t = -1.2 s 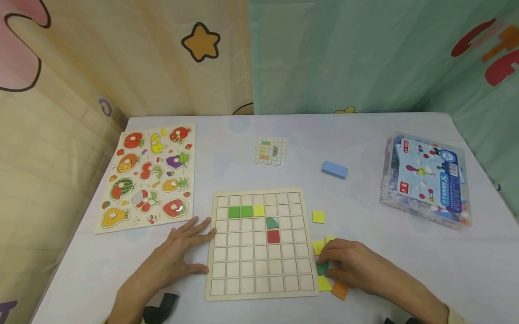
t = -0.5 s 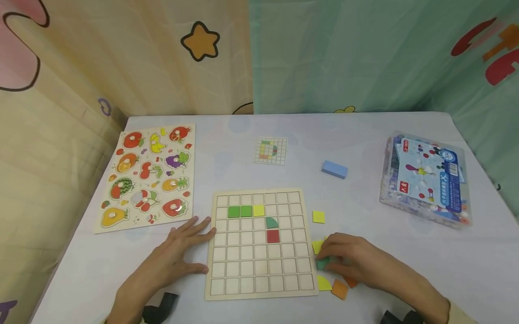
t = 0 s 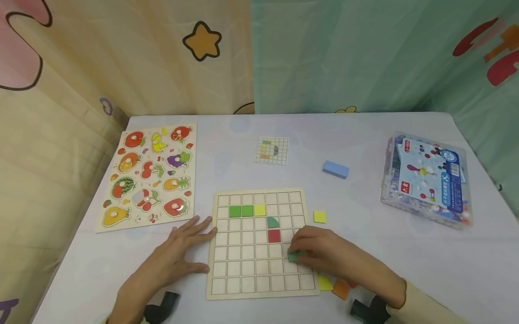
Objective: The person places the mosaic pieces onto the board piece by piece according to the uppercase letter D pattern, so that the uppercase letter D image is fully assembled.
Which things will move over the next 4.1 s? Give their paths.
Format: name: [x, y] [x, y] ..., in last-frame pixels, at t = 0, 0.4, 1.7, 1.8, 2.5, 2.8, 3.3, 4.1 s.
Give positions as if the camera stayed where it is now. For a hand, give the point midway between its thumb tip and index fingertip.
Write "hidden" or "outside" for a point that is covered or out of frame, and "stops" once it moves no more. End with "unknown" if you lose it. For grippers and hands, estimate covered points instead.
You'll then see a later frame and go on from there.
teal quarter-circle tile: [293, 257] [278, 255] [274, 250] stops
right hand: [291, 263] [277, 259] [278, 236] [279, 230] [281, 232] [294, 235] [319, 232] [323, 287]

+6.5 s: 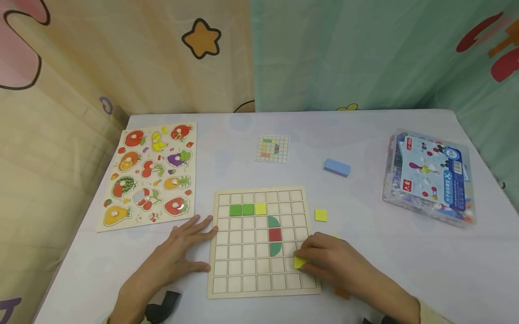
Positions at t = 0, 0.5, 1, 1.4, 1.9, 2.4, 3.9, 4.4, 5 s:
yellow quarter-circle tile: [300, 262] [272, 265] [263, 266] stops
orange square tile: [357, 278] [357, 278] [357, 278] [357, 278] hidden hidden [357, 278] [351, 272] [308, 269]
right hand: [297, 267] [271, 269] [262, 268] [261, 267] [266, 265] [311, 262] [356, 289] [352, 279] [310, 274]

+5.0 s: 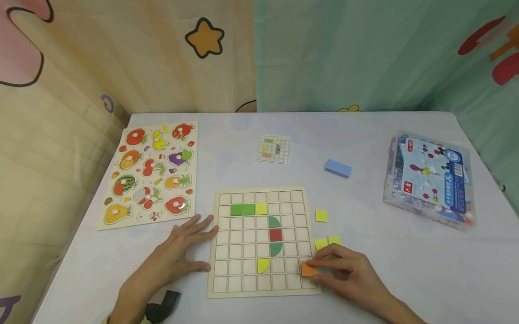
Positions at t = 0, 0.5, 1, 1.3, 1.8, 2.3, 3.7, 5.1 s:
orange square tile: [309, 269] [276, 273] [254, 268] [249, 267] stops
orange square tile: [344, 288] [344, 288] [344, 288] [344, 288] [344, 288] [344, 288] [343, 288] [298, 265]
right hand: [311, 275] [275, 279] [253, 274] [248, 272] [248, 271] [255, 273] [338, 293] [297, 272]

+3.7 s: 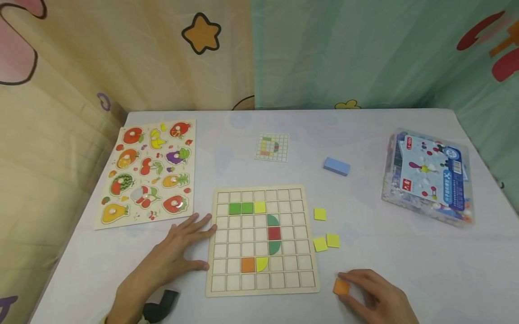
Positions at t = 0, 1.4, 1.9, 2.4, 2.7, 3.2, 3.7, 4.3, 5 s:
orange square tile: [341, 286] [296, 264] [261, 265] [238, 267] stops
right hand: [337, 292] [296, 271] [259, 270] [235, 271] [230, 271] [230, 270] [232, 271] [242, 265] [290, 255]

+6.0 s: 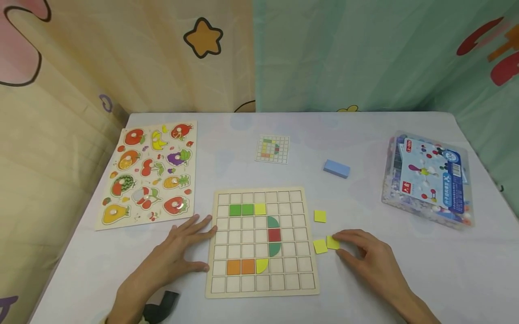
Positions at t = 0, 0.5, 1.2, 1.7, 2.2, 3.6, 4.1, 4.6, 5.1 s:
yellow square tile: [333, 242] [333, 239] [315, 237] [288, 239] [256, 248] [233, 251] stops
right hand: [336, 248] [336, 245] [317, 244] [289, 246] [257, 251] [232, 254] [234, 253] [251, 256] [287, 251]

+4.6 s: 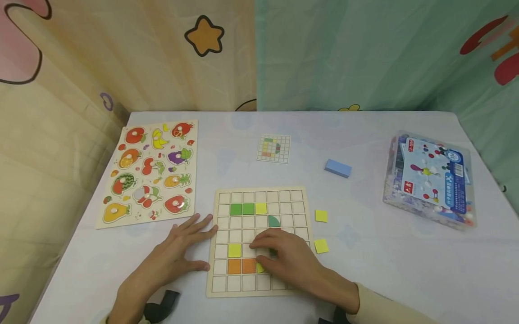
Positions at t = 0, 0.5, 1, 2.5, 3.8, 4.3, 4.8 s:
yellow square tile: [321, 246] [321, 245] [321, 245] [319, 241] [243, 237] [233, 236] [234, 236]
right hand: [252, 255] [288, 251] [317, 246] [320, 246] [242, 240] [232, 238] [234, 238]

